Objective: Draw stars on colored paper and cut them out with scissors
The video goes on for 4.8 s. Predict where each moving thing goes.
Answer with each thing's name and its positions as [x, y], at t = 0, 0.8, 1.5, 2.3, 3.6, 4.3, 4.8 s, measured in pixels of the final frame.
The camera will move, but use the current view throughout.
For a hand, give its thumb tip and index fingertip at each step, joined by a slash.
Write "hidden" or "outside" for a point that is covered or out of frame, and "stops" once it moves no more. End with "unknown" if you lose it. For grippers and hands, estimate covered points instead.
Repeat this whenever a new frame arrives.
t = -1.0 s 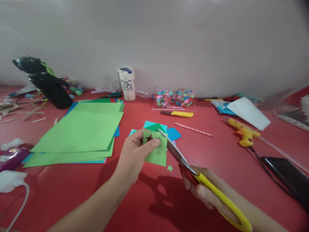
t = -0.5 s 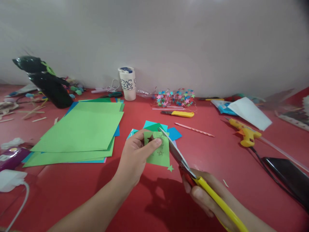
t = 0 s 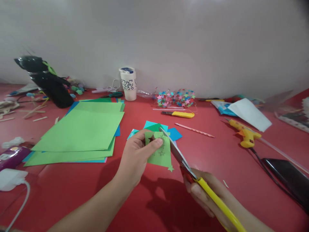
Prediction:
light green paper with drawn stars: [159, 150] [162, 142] [153, 133] [148, 129] [148, 127] [147, 125] [149, 124]
left hand: [163, 139]/[157, 141] [166, 143]/[167, 142] [163, 142]/[160, 137] [159, 137]/[153, 141] [157, 135]/[158, 137] [158, 137]/[159, 147] [158, 138]/[158, 146]
right hand: [188, 182]/[196, 194] [190, 179]/[196, 191] [186, 181]/[195, 188] [185, 181]/[195, 189] [187, 183]/[193, 193] [186, 190]/[193, 196] [190, 189]/[193, 197]

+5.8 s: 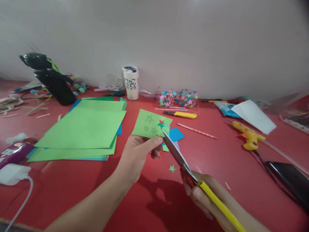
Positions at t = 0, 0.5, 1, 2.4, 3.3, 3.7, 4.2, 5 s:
light green paper with drawn stars: [152, 124] [152, 124] [153, 124] [152, 124] [150, 131] [149, 132] stops
left hand: [163, 138]/[163, 149] [162, 137]/[162, 148] [162, 138]/[160, 146] [160, 136]/[159, 148] [161, 136]/[162, 142] stops
right hand: [192, 185]/[195, 197] [191, 185]/[196, 196] [191, 185]/[197, 197] [188, 184]/[197, 195] [193, 190]/[196, 200] [190, 190]/[197, 203] [187, 187]/[189, 199] [183, 186]/[188, 200]

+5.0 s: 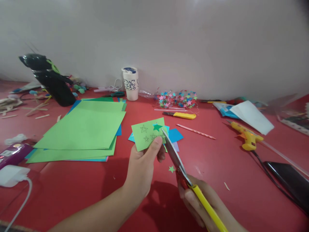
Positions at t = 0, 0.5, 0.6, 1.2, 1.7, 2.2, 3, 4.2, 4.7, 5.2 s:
light green paper with drawn stars: [148, 133] [149, 133] [149, 133] [153, 125] [157, 119] [159, 120] [166, 123] [171, 128] stops
scissors with yellow and red handles: [190, 184] [190, 184] [191, 184] [193, 180] [192, 180] [194, 179] stops
left hand: [160, 138]/[163, 144] [160, 137]/[163, 143] [160, 137]/[163, 143] [164, 136]/[166, 144] [159, 135]/[155, 139] [157, 132]/[153, 139] [158, 133]/[155, 137] [158, 136]/[152, 142] stops
right hand: [182, 187]/[188, 201] [183, 186]/[189, 200] [184, 187]/[190, 202] [185, 184]/[192, 194] [183, 181]/[192, 194] [189, 186]/[193, 195] [186, 186]/[193, 196] [194, 188]/[193, 197] [189, 185]/[198, 198] [189, 184]/[199, 197]

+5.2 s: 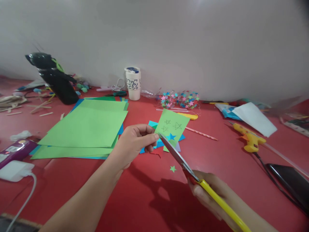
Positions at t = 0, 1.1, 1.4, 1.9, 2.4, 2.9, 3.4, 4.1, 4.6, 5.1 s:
light green paper with drawn stars: [172, 127] [171, 126] [174, 126] [173, 127] [167, 123] [162, 122] [159, 122] [158, 122] [159, 122] [165, 120]
left hand: [160, 135]/[153, 140] [157, 131]/[154, 137] [159, 132]/[156, 138] [160, 134]/[156, 139] [162, 135]/[156, 141] [163, 138]/[162, 142] [164, 137]/[161, 144] [164, 136]/[161, 143] [163, 136]/[160, 144] [161, 133]/[157, 140]
right hand: [191, 183]/[201, 197] [194, 185]/[200, 194] [197, 189]/[202, 197] [199, 190]/[205, 196] [202, 184]/[204, 194] [203, 187]/[205, 197] [192, 183]/[198, 196] [190, 182]/[198, 198] [190, 180]/[197, 196] [185, 181]/[195, 191]

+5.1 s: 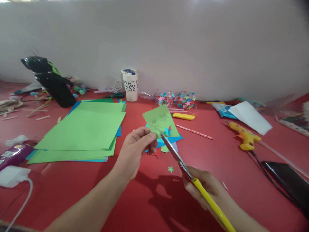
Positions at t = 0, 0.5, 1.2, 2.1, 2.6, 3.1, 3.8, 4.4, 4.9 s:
light green paper with drawn stars: [160, 122] [167, 125] [171, 129] [174, 129] [175, 135] [174, 137] [174, 136] [174, 142] [172, 143]
right hand: [182, 181]/[193, 191] [182, 185]/[193, 191] [190, 186]/[198, 192] [181, 184]/[194, 192] [187, 188]/[192, 195] [189, 184]/[196, 194] [189, 183]/[197, 194] stops

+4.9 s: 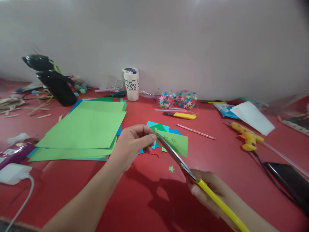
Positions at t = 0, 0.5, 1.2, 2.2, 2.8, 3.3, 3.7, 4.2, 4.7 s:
light green paper with drawn stars: [173, 142] [173, 142] [172, 141] [171, 137] [174, 130] [174, 132] [174, 130] stops
right hand: [190, 184]/[199, 194] [190, 183]/[200, 194] [188, 184]/[198, 193] [189, 184]/[197, 192] [189, 183]/[198, 191] [187, 183]/[196, 190] [190, 185]/[197, 194] [185, 180]/[195, 193] [183, 179]/[194, 193]

